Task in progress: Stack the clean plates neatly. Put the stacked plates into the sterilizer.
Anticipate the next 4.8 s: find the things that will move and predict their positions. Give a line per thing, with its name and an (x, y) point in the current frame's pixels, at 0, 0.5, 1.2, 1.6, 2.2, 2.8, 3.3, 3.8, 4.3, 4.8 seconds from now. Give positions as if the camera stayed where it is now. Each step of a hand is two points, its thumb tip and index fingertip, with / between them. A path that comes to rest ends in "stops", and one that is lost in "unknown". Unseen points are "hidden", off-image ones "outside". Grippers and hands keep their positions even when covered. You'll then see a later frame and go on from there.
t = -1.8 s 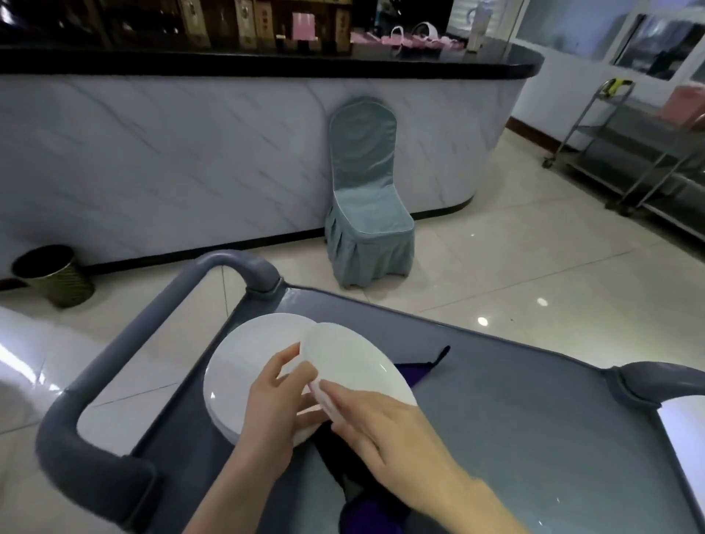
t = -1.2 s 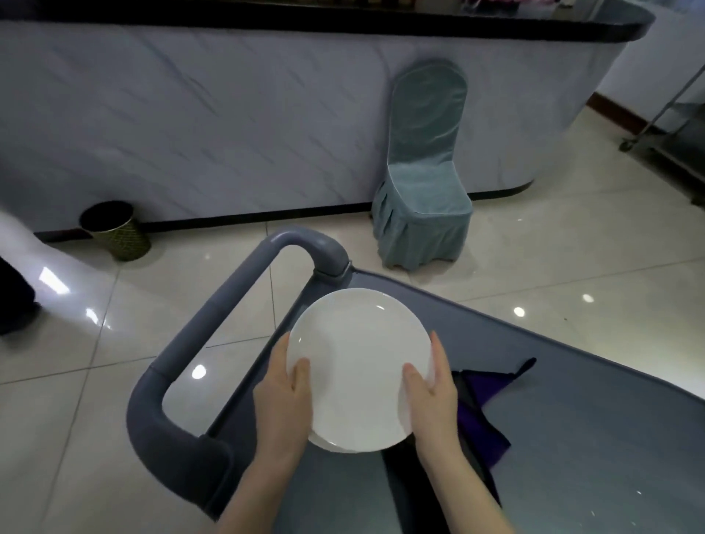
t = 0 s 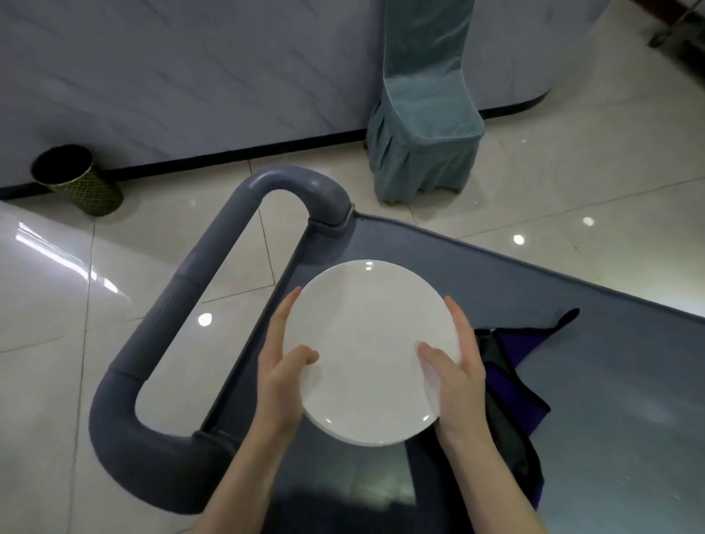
stack of white plates: (370, 351) (377, 338) outside hidden hidden hidden hidden hidden hidden hidden
left hand: (315, 358)/(308, 291) (308, 348)/(301, 261) outside unknown
right hand: (414, 345)/(441, 303) (433, 338)/(462, 279) outside unknown

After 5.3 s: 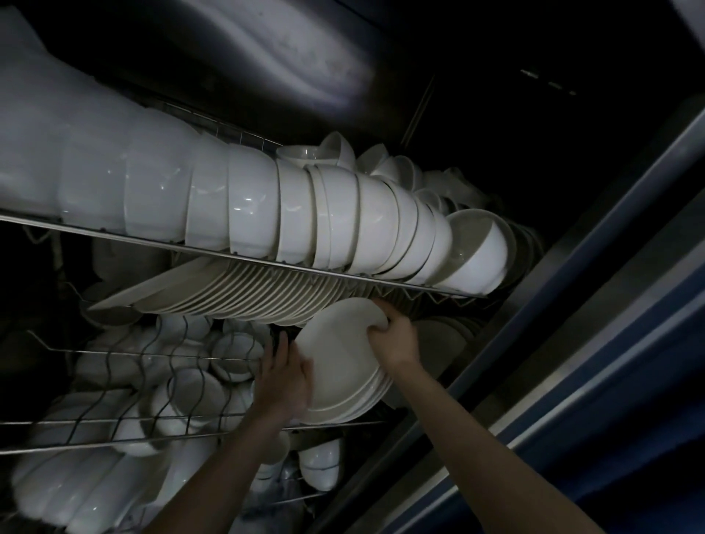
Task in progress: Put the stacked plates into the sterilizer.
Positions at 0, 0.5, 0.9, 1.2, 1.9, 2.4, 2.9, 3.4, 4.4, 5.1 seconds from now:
stack of white plates: (342, 361) (326, 370) (320, 371) (318, 367) (328, 372) stops
left hand: (306, 353)/(289, 336) (281, 366)/(265, 343) (275, 370)/(259, 346) (283, 373)/(274, 358) outside unknown
right hand: (369, 326)/(366, 301) (351, 343)/(359, 316) (349, 354)/(366, 325) (342, 363)/(357, 343) (11, 527)/(1, 457) unknown

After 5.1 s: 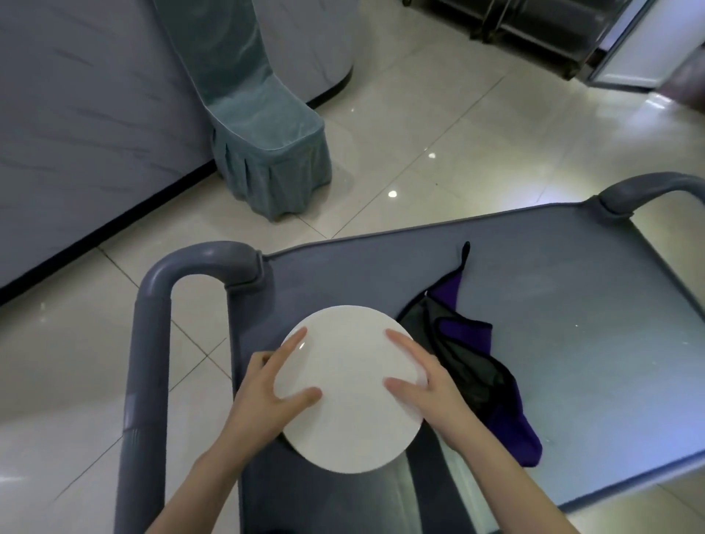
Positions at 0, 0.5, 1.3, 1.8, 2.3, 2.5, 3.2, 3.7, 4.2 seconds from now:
stack of white plates: (350, 389) (475, 471) hidden hidden hidden hidden hidden hidden hidden
left hand: (321, 386)/(302, 327) (451, 461)/(458, 389) unknown
right hand: (385, 382)/(388, 333) (544, 484)/(562, 435) unknown

